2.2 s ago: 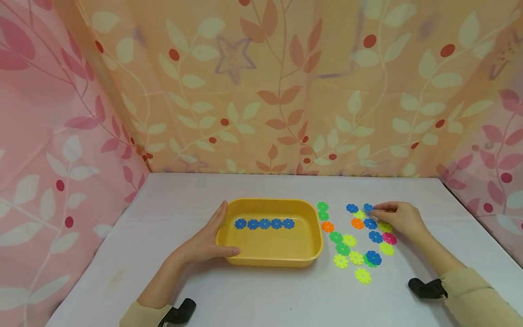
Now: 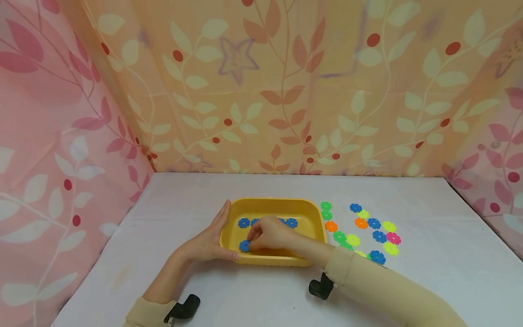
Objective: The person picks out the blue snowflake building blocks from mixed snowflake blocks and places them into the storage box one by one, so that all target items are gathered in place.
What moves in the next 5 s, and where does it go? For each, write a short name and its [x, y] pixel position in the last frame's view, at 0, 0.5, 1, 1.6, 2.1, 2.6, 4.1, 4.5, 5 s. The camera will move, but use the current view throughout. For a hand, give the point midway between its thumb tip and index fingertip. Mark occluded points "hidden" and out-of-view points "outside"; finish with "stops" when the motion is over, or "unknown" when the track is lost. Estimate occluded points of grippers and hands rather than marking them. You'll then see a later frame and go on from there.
blue snowflake block: [355, 208] [355, 208] [355, 208] [355, 208] [355, 208] [355, 207] [332, 200] [311, 203] [287, 217]
right hand: [247, 248] [241, 248] [257, 232] [335, 205] [362, 206] [359, 210] [336, 202] [314, 206] [291, 220]

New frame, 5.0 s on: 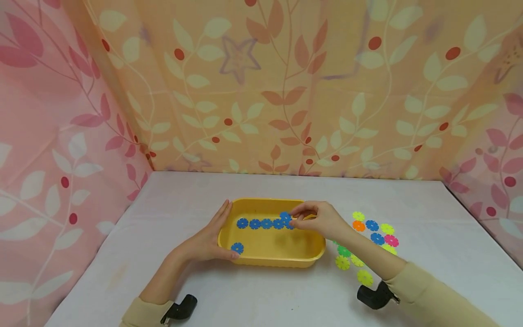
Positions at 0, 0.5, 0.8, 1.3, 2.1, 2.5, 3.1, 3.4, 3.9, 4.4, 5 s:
blue snowflake block: [286, 218] [262, 235] [257, 244] [254, 247] stops
right hand: [290, 221] [265, 238] [260, 247] [255, 249] [258, 241] [289, 214] [358, 212] [380, 224] [384, 241] [382, 243] [380, 242]

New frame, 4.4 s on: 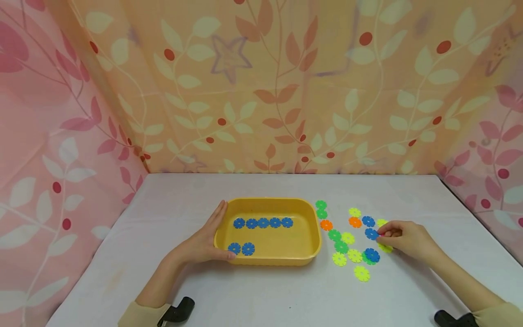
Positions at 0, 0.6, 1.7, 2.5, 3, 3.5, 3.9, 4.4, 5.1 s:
blue snowflake block: [372, 234] [370, 233] [302, 218] [260, 246] [264, 250] stops
right hand: [378, 239] [376, 238] [308, 220] [265, 246] [267, 250] [266, 250] [270, 236] [320, 221] [375, 241]

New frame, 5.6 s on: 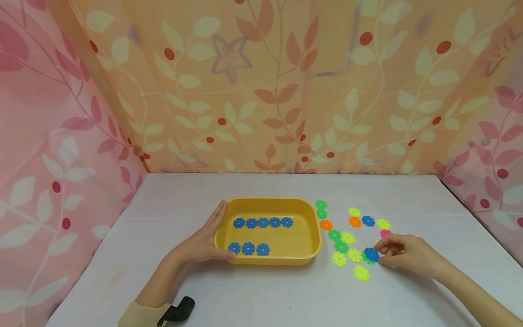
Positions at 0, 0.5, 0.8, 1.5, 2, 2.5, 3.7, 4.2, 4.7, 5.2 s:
blue snowflake block: [372, 254] [369, 253] [366, 252] [363, 252] [358, 248] [336, 233] [278, 249] stops
right hand: [378, 258] [375, 258] [374, 256] [370, 256] [366, 253] [344, 237] [281, 248] [280, 248] [282, 251] [284, 243]

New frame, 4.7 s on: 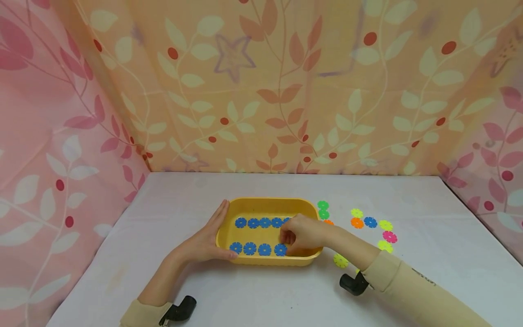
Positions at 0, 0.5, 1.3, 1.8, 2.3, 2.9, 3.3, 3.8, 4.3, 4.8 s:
blue snowflake block: [370, 222] [370, 222] [370, 222] [370, 222] [370, 221] [370, 221] [368, 220] [337, 219] [310, 222] [290, 238]
right hand: [283, 251] [286, 243] [354, 217] [375, 221] [375, 225] [374, 225] [372, 224] [341, 222] [314, 226] [295, 239]

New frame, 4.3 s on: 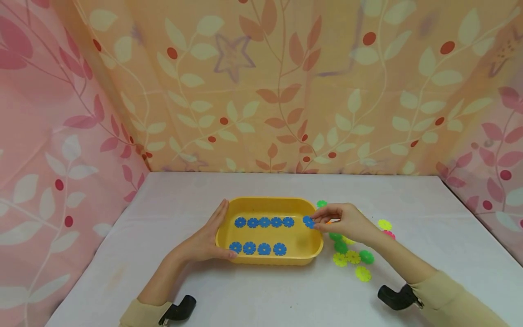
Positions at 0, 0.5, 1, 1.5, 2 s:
blue snowflake block: [309, 222] [290, 238] [292, 249] stops
right hand: [314, 226] [294, 239] [293, 250] [293, 251] [291, 244]

